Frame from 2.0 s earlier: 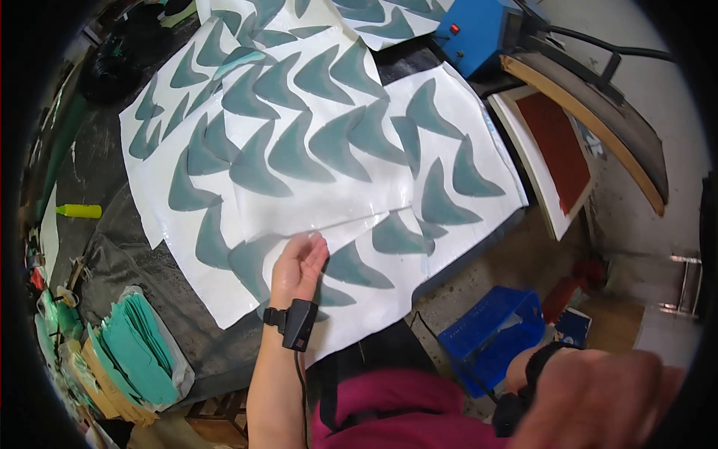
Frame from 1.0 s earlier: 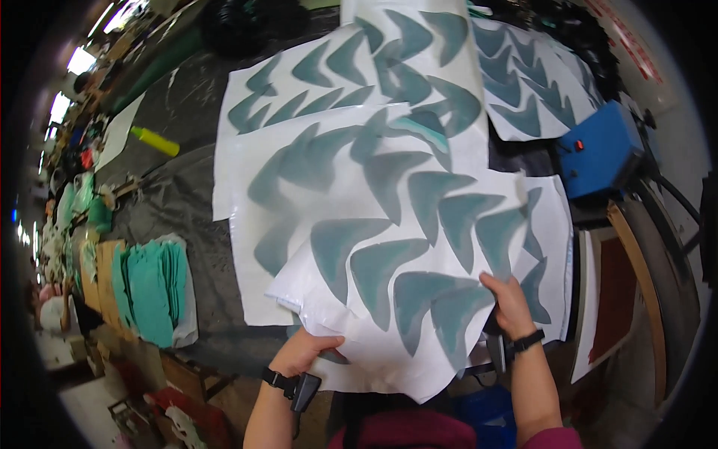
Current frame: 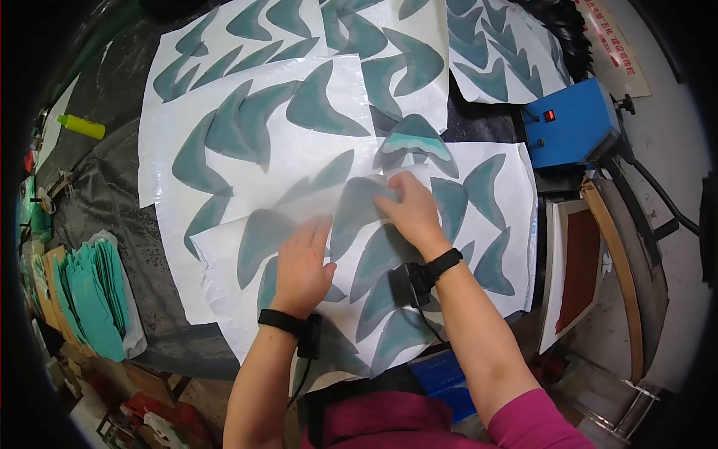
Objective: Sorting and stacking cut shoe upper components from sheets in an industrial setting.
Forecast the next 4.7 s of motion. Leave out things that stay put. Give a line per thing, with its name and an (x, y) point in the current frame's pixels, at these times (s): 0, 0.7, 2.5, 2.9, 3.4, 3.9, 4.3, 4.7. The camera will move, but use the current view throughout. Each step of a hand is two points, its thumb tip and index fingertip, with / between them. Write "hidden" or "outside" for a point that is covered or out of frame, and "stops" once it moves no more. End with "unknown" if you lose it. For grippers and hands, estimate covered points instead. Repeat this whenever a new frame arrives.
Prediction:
white backing sheet: (320, 275) (320, 275) (320, 275) (320, 275) (330, 283) (318, 290) (326, 288) (326, 288)
main stack of grey-green shoe pieces: (361, 202) (388, 253) (396, 339) (409, 372) (274, 252) (270, 249) (287, 266) (276, 291)
left hand: (330, 263)/(328, 219) (326, 249)/(341, 220) (356, 318)/(372, 281) (354, 317)/(368, 280) (222, 267)/(225, 257) (233, 248)/(246, 239) stops
right hand: (380, 201)/(394, 185) (404, 255)/(412, 230) (412, 337)/(413, 315) (432, 364)/(426, 358) (304, 257)/(310, 238) (289, 243)/(301, 227) (305, 264)/(311, 242) (297, 291)/(301, 265)

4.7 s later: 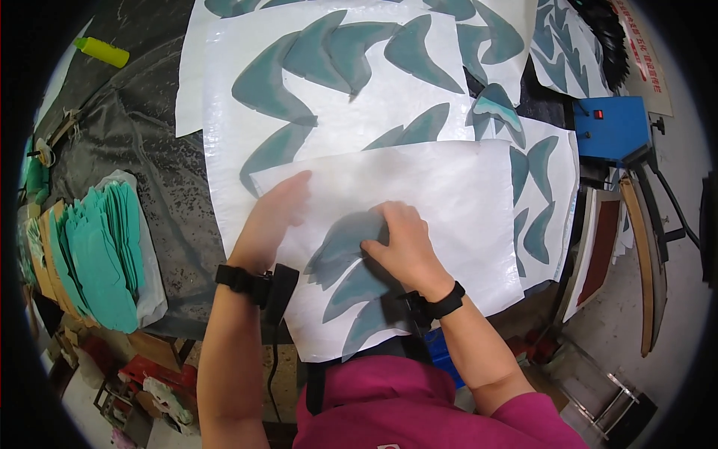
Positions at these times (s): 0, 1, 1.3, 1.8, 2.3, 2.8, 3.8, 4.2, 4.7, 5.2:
white backing sheet: (387, 241) (387, 241) (387, 241) (387, 241) (387, 241) (391, 241) (253, 270) (251, 266) (276, 243) (272, 244)
main stack of grey-green shoe pieces: (350, 239) (410, 279) (369, 319) (365, 327) (409, 327) (357, 326) (258, 337) (256, 334) (256, 353) (368, 275)
shoe piece with bright teal band: (495, 107) (495, 107) (495, 107) (495, 107) (495, 107) (495, 107) (495, 107) (495, 107) (502, 115) (425, 249)
left hand: (301, 186)/(309, 177) (304, 188)/(306, 176) (308, 189)/(306, 173) (312, 194)/(300, 171) (387, 297)/(381, 261) (353, 349)/(347, 325) (247, 352)/(259, 333) (241, 348)/(245, 329) (245, 373)/(239, 345) (364, 273)/(362, 249)
right hand: (370, 240)/(378, 212) (425, 292)/(426, 261) (387, 320)/(386, 293) (383, 329)/(377, 315) (426, 329)/(421, 310) (490, 250)/(506, 229) (392, 373)/(380, 343) (453, 222)/(450, 201) (491, 128)/(501, 121) (449, 248)/(441, 225)

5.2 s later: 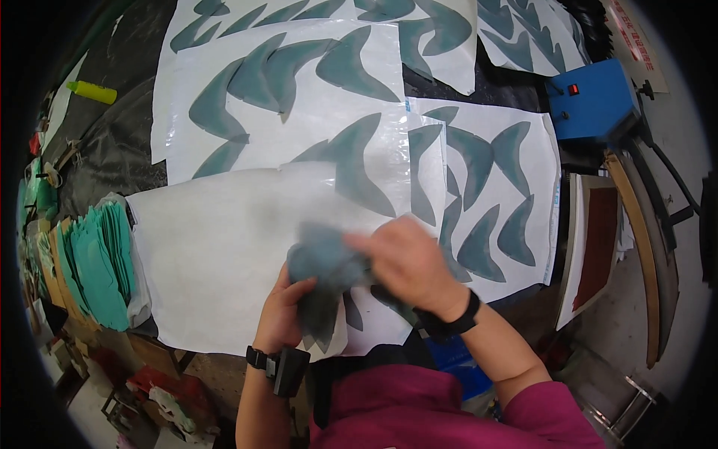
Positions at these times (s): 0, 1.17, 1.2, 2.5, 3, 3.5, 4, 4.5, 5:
white backing sheet: (236, 253) (235, 249) (235, 249) (238, 273) (246, 296) (235, 266) (165, 245) stops
white backing sheet: (292, 118) (292, 118) (292, 118) (353, 114) (439, 151) (385, 186) (318, 231) (308, 214) (308, 214)
main stack of grey-green shoe pieces: (314, 281) (306, 290) (306, 290) (220, 342) (205, 353) (293, 359) (182, 372) (258, 318) (256, 241)
small bunch of grey-green shoe pieces: (211, 107) (211, 107) (211, 107) (268, 75) (413, 71) (369, 97) (343, 150) (330, 151) (355, 143)
small bunch of grey-green shoe pieces: hidden hidden hidden hidden (374, 176) (291, 184) (221, 207) (208, 213) (208, 213)
left hand: (307, 278)/(311, 256) (282, 284)/(292, 269) (281, 284)/(289, 269) (201, 355)/(209, 342) (194, 365)/(200, 348) (262, 356)/(268, 344) (161, 371)/(161, 354) (217, 308)/(232, 290) (219, 247)/(241, 233)
right hand: (384, 251)/(364, 226) (382, 281)/(378, 274) (382, 284)/(380, 278) (458, 166)/(447, 163) (520, 229)/(510, 218) (452, 287)/(445, 268) (295, 364)/(290, 362) (350, 167)/(370, 143) (372, 172)/(376, 147)

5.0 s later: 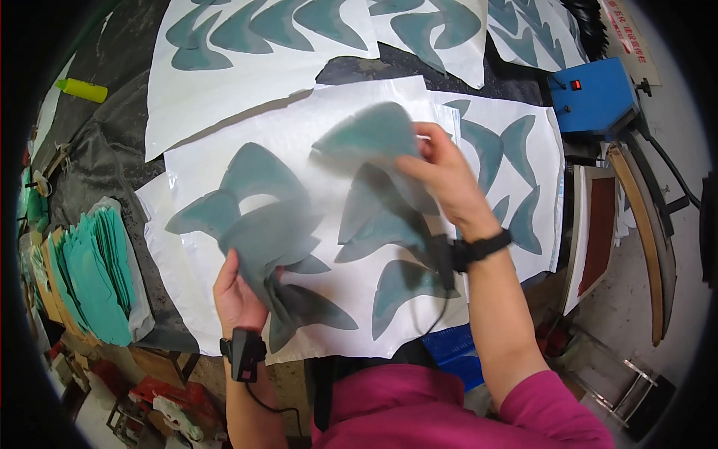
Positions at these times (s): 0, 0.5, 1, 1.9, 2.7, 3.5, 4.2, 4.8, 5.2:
main stack of grey-green shoe pieces: (267, 241) (287, 232) (287, 231) (298, 241) (322, 266) (188, 302) (219, 280) (197, 233) (200, 231)
small bunch of grey-green shoe pieces: (376, 135) (375, 184) (416, 209) (411, 271) (403, 344) hidden hidden hidden hidden
small bunch of grey-green shoe pieces: (210, 213) (210, 213) (210, 213) (210, 213) (210, 213) (217, 212) (250, 184) (266, 204) (264, 296)
left hand: (227, 250)/(250, 234) (249, 236)/(267, 223) (249, 237)/(266, 224) (257, 249)/(273, 232) (309, 262)/(311, 248) (179, 329)/(186, 303) (188, 289)/(213, 270) (169, 246)/(194, 231) (174, 243)/(196, 229)
right hand: (395, 165)/(396, 139) (394, 188)/(402, 161) (434, 206)/(429, 188) (423, 275)/(419, 244) (432, 331)/(424, 318) (245, 230)/(259, 208) (277, 178)/(292, 153) (297, 213)/(298, 190) (288, 274)/(275, 256)

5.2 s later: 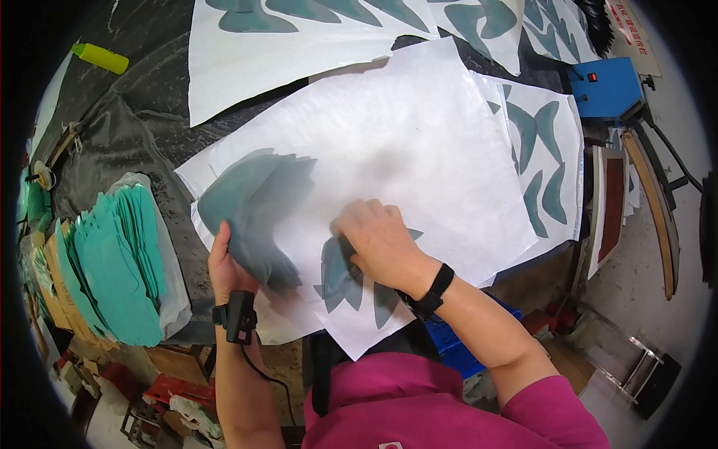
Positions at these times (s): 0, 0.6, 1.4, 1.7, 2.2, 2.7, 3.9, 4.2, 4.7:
white backing sheet: (286, 320) (286, 320) (286, 320) (286, 320) (286, 320) (286, 320) (286, 320) (200, 226) (354, 170)
white backing sheet: (370, 191) (370, 191) (370, 191) (370, 191) (370, 191) (370, 191) (370, 191) (359, 196) (270, 255)
main stack of grey-green shoe pieces: (249, 208) (255, 205) (366, 238) (389, 243) (380, 191) (389, 190) (316, 226) (274, 282) (226, 321)
small bunch of grey-green shoe pieces: (340, 267) (397, 289) (415, 262) hidden hidden hidden hidden hidden hidden
left hand: (219, 221)/(242, 206) (227, 218)/(245, 204) (365, 231)/(360, 210) (366, 217)/(372, 206) (345, 193)/(350, 179) (354, 190)/(357, 175) (278, 239)/(280, 219) (244, 298)/(243, 281) (201, 315)/(198, 300)
right hand: (355, 245)/(344, 226) (406, 274)/(384, 257) (411, 239)/(392, 217) (406, 203)/(403, 181) (426, 252)/(416, 250) (428, 247)/(411, 219) (469, 242)/(463, 235) (503, 220)/(510, 219) (429, 302)/(424, 288)

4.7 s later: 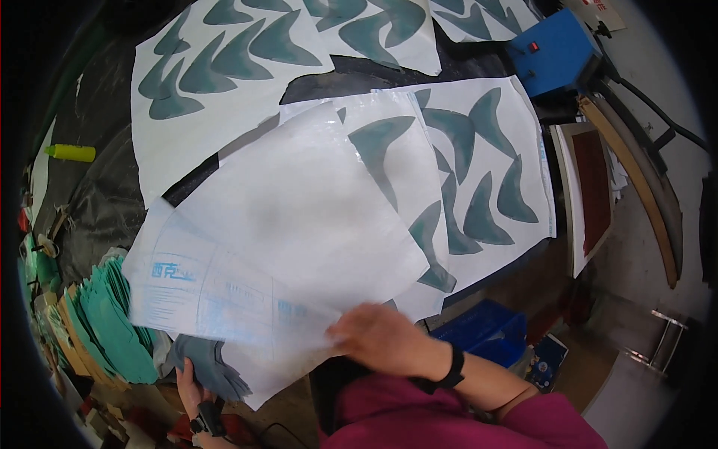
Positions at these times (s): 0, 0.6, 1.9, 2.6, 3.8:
white backing sheet: (297, 213) (358, 178) (314, 95) (317, 93) hidden
white backing sheet: (230, 303) (277, 249) (227, 249) (247, 155) (247, 155)
white backing sheet: (398, 180) (397, 169) (400, 202) (316, 241) (306, 239)
main stack of grey-green shoe pieces: (208, 361) (224, 341) (254, 352) (207, 340) (324, 314)
small bunch of grey-green shoe pieces: hidden hidden (403, 111) (361, 164) (341, 187)
left hand: (186, 357)/(184, 345) (198, 345)/(197, 331) (220, 354)/(223, 338) (180, 355)/(182, 328) (308, 320)/(290, 282)
right hand: (351, 340)/(343, 328) (424, 230)/(422, 226) (478, 249)/(468, 239) (359, 346)/(353, 344) (358, 182)/(365, 163)

